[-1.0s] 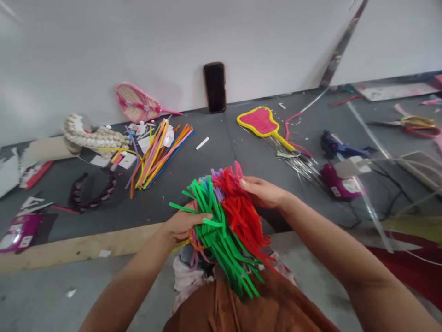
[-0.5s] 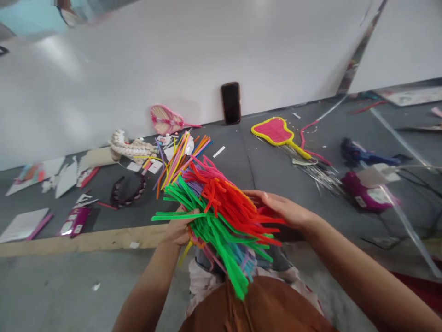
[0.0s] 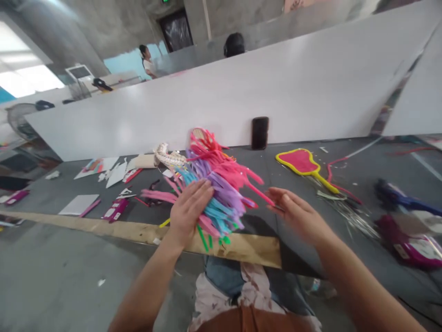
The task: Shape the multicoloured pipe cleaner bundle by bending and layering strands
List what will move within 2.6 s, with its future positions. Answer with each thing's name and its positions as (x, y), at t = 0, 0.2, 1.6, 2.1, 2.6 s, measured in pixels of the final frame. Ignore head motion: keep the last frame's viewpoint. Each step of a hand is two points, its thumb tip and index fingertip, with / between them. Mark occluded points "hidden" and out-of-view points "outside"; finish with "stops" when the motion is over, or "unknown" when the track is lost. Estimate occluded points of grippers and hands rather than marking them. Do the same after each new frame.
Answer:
multicoloured pipe cleaner bundle: (222, 202) (214, 193) (216, 200) (203, 182) (240, 221)
right hand: (285, 196)/(273, 192) (280, 194)/(267, 192) (240, 214)/(234, 210) (247, 179)/(226, 180) (248, 190)/(238, 182)

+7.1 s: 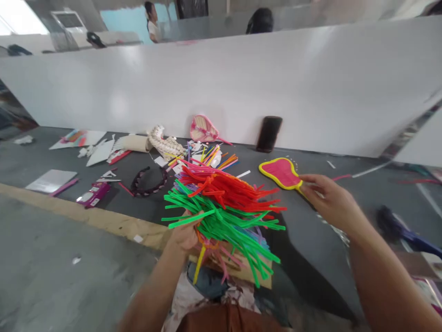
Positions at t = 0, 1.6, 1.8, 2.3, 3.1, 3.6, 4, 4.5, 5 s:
multicoloured pipe cleaner bundle: hidden (249, 242) (255, 246) (254, 243) (243, 245) (243, 237) (244, 239) (241, 239) (237, 236)
right hand: (300, 186)/(297, 178) (282, 249)/(264, 239) (293, 253)/(265, 235) (283, 239)/(265, 223) (242, 268)/(253, 231) (240, 269)/(250, 232) (239, 266)/(249, 232) (242, 262)/(251, 234) (245, 224)/(245, 230)

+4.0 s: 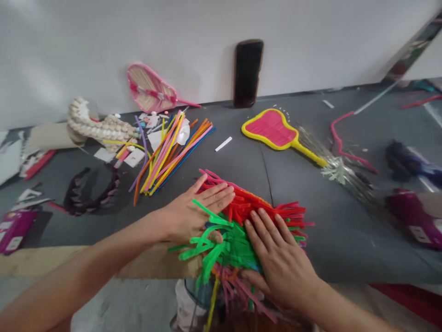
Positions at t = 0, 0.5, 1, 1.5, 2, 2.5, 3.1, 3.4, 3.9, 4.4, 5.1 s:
multicoloured pipe cleaner bundle: (238, 235) (235, 235) (229, 234) (227, 228) (229, 224) (230, 226) (231, 227) (231, 225) (232, 223) (230, 224) (230, 229)
left hand: (223, 238)/(235, 199) (227, 234)/(238, 202) (223, 217)/(229, 196) (221, 219)/(229, 204) (223, 215)/(230, 207) (224, 213)/(232, 204) (224, 213)/(232, 204) (225, 210)/(233, 200) (226, 209)/(235, 199) (218, 215)/(228, 210) (226, 222)/(229, 211)
right hand: (239, 267)/(243, 222) (242, 268)/(246, 224) (236, 215)/(238, 221) (249, 196)/(241, 201) (246, 200)/(231, 200) (249, 204)/(238, 205) (249, 204)/(234, 204) (258, 199)/(238, 201) (244, 207)/(237, 203) (239, 202)/(234, 201) (235, 197)/(243, 204)

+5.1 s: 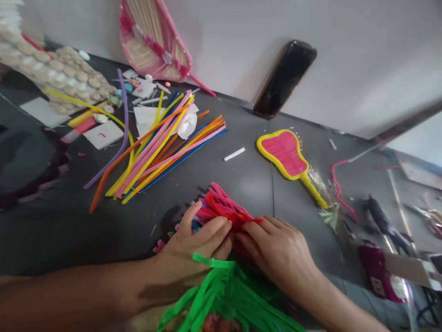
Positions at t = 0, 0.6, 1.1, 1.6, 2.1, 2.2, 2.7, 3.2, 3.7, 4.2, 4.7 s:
multicoloured pipe cleaner bundle: (231, 269) (230, 270) (237, 274) (237, 275) (236, 273) (235, 271) (238, 271) (239, 276) (238, 275) (244, 282) (244, 288)
left hand: (226, 257)/(229, 240) (224, 247)/(233, 235) (224, 250)/(231, 242) (221, 250)/(230, 238) (217, 249)/(238, 230) (216, 249)/(236, 228) (223, 245)/(243, 227) (234, 259)/(252, 229) (229, 293)/(272, 262) (212, 289)/(198, 289) outside/(201, 253)
right hand: (244, 228)/(248, 237) (250, 249)/(239, 228) (253, 241)/(236, 234) (256, 250)/(250, 247) (262, 266)/(240, 246) (259, 266)/(239, 245) (316, 263)/(282, 252) (244, 295)/(238, 251) (244, 296)/(239, 253) (246, 296)/(239, 254) (245, 289)/(232, 260)

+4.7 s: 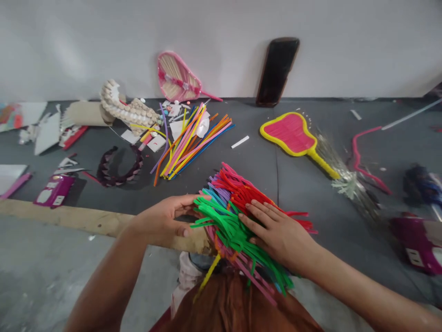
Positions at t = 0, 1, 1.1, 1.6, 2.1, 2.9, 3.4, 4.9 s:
multicoloured pipe cleaner bundle: (242, 226) (239, 222) (240, 225) (242, 222) (241, 222) (239, 223) (243, 225) (253, 233)
left hand: (196, 233)/(212, 204) (232, 160)/(241, 155) (244, 181)/(248, 170) (229, 191)/(227, 186) (229, 186)/(225, 186) (229, 186)/(227, 185) (231, 183)/(226, 185) (275, 258)/(256, 200)
right hand: (249, 236)/(238, 216) (250, 236)/(242, 214) (249, 236)/(241, 213) (248, 237)/(242, 212) (248, 236)/(242, 210) (240, 231)/(238, 203) (283, 194)/(264, 172) (274, 224)/(255, 211)

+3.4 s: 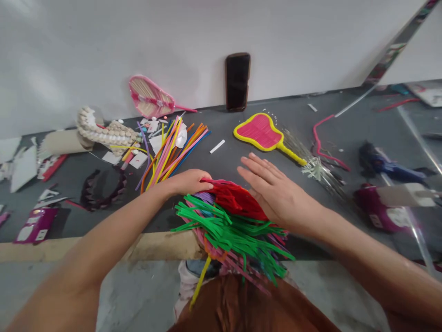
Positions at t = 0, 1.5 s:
multicoloured pipe cleaner bundle: (229, 224) (238, 229)
left hand: (213, 187)/(210, 189) (261, 249)/(238, 198)
right hand: (251, 187)/(234, 171) (253, 217)/(236, 209)

